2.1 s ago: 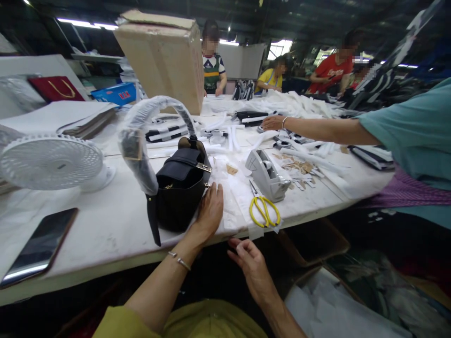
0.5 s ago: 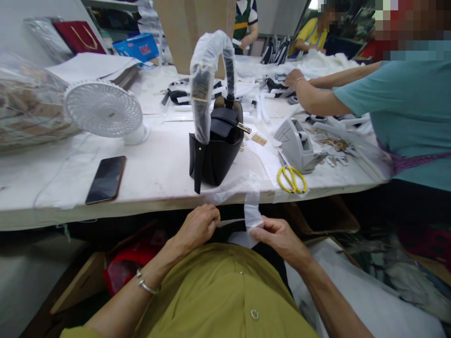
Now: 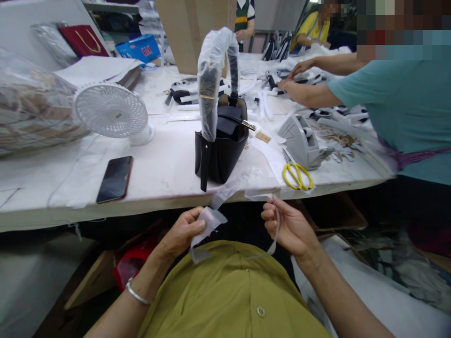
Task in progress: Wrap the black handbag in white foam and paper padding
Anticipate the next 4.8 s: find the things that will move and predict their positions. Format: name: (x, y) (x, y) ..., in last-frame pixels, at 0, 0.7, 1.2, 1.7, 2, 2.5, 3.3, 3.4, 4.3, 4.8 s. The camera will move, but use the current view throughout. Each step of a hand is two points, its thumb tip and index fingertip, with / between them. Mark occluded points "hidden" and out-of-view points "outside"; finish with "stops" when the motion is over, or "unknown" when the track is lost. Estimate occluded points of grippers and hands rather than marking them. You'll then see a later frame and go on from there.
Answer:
white tissue paper strips: (210, 225) (258, 233) (244, 241) (242, 224) (240, 220) (214, 227) (231, 217) (231, 218) (235, 220) (236, 222)
left hand: (208, 224)/(210, 225) (252, 270)/(253, 272) (233, 243)/(238, 245) (227, 213)/(225, 214) (220, 207)/(222, 205) (219, 214)/(220, 212) (223, 229)/(232, 215) (223, 230)/(231, 217) (235, 230)/(234, 229) (237, 231)/(232, 230)
right hand: (270, 196)/(270, 201) (259, 192)/(259, 194) (240, 216)/(232, 227) (262, 239)/(264, 242) (287, 252)/(284, 246) (296, 202)/(298, 199) (244, 202)/(244, 200) (246, 203)/(246, 202) (252, 205)/(249, 209) (246, 209)/(243, 211)

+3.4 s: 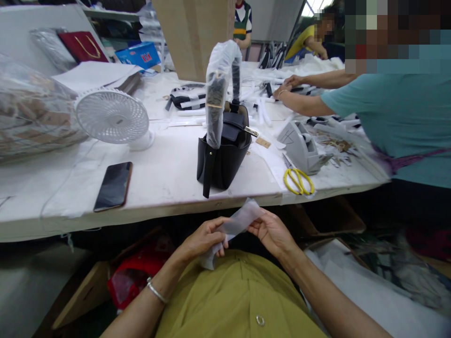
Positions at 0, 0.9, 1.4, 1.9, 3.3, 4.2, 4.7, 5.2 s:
white tissue paper strips: (235, 225) (239, 226) (241, 229) (244, 225) (272, 212) (252, 221) (246, 217) (245, 216)
left hand: (227, 238)/(235, 223) (240, 237)/(238, 237) (242, 238)/(236, 237) (242, 237)/(236, 238) (228, 241)/(249, 231) (256, 220)/(253, 221) (252, 202)/(250, 205) (257, 200)/(248, 195)
right hand: (251, 209)/(250, 208) (257, 211)/(253, 215) (250, 216)/(247, 217) (253, 209)/(253, 206) (310, 180)/(313, 174) (269, 199)/(270, 196) (257, 206)/(257, 203) (250, 202)/(249, 197)

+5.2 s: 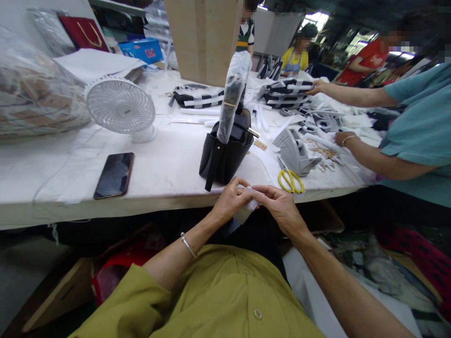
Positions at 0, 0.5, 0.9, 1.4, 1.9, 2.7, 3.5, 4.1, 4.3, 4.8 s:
yellow-handled scissors: (288, 177) (288, 177) (288, 177) (288, 177) (288, 177) (290, 175) (320, 181) (259, 178) (262, 177) (251, 180)
white tissue paper strips: (245, 207) (256, 206) (260, 204) (257, 201) (244, 231) (245, 219) (195, 217) (214, 206) (223, 203) (218, 201)
left hand: (257, 192)/(248, 189) (250, 215)/(245, 212) (248, 233)/(250, 224) (243, 215)/(254, 244) (250, 215)/(254, 212) (245, 230)/(241, 229) (213, 201)/(221, 209) (233, 188)/(235, 203) (236, 185)/(231, 211) (230, 183)/(230, 206)
right hand: (251, 193)/(249, 191) (269, 185)/(269, 187) (281, 180)/(282, 183) (259, 212)/(253, 208) (251, 257)/(246, 259) (295, 189)/(294, 185) (299, 184)/(301, 175) (241, 182)/(251, 164) (246, 181)/(256, 161) (237, 183)/(246, 167)

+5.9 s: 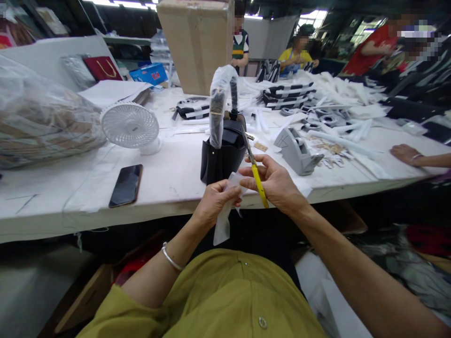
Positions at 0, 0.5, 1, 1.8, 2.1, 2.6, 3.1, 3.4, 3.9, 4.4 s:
yellow-handled scissors: (256, 175) (252, 177) (250, 144) (273, 235) (264, 223) (262, 213) (265, 214) (260, 217) (271, 230) (220, 249)
white tissue paper strips: (226, 207) (227, 204) (232, 193) (211, 204) (216, 202) (223, 199) (225, 201) (226, 207) (190, 201) (201, 180)
left hand: (244, 187)/(240, 189) (247, 191)/(240, 197) (246, 177)/(242, 182) (221, 189)/(220, 198) (226, 191)/(226, 201) (231, 194)/(230, 204) (229, 200)/(228, 209) (230, 213)/(229, 223) (176, 171)/(174, 169) (178, 158)/(179, 154)
right hand: (240, 183)/(248, 163) (239, 188)/(242, 166) (241, 157)/(245, 139) (271, 225)/(243, 219) (260, 208)/(238, 212) (262, 194)/(239, 205) (265, 194)/(245, 206) (262, 192)/(243, 206) (289, 205)/(249, 209) (224, 252)/(198, 243)

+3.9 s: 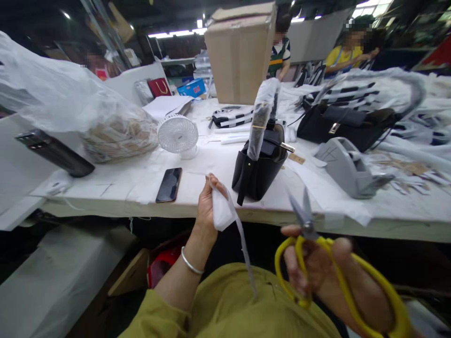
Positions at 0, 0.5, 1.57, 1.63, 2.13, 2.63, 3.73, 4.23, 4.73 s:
yellow-handled scissors: (321, 263) (254, 267) (270, 235) (271, 234) (272, 231) (322, 238) (314, 201) (298, 269) (286, 264)
white tissue paper strips: (223, 208) (235, 189) (247, 191) (248, 191) (248, 196) (237, 212) (205, 207) (222, 214) (244, 199)
left hand: (212, 177)/(212, 176) (215, 165)/(217, 162) (227, 176)/(229, 174) (228, 176)/(229, 175) (231, 178)/(233, 180) (210, 187)/(212, 189) (198, 179)/(193, 179) (215, 166)/(220, 175) (251, 174)/(251, 185)
right hand: (348, 238)/(290, 230) (259, 271)/(229, 252) (274, 227)/(252, 214) (276, 226)/(254, 213) (277, 216)/(255, 210) (341, 228)/(300, 215) (300, 204)/(306, 194) (306, 289)/(269, 243) (282, 285)/(257, 249)

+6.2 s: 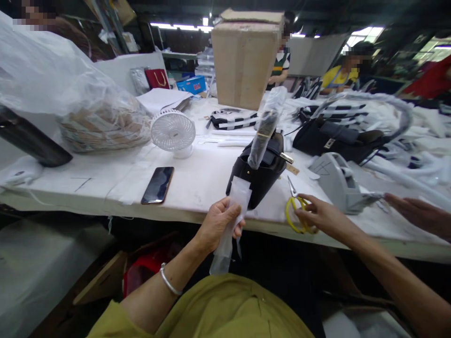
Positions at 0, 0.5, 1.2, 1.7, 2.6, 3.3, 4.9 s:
yellow-handled scissors: hidden (291, 197) (291, 197) (291, 197) (282, 198) (333, 253) (239, 270)
white tissue paper strips: (231, 221) (267, 226) (287, 236) (289, 248) (244, 228) (211, 200) (211, 202)
left hand: (242, 203)/(239, 210) (282, 218)/(273, 219) (283, 215)/(279, 225) (298, 228)/(295, 244) (244, 215)/(248, 219) (192, 187)/(195, 176) (197, 195)/(199, 180)

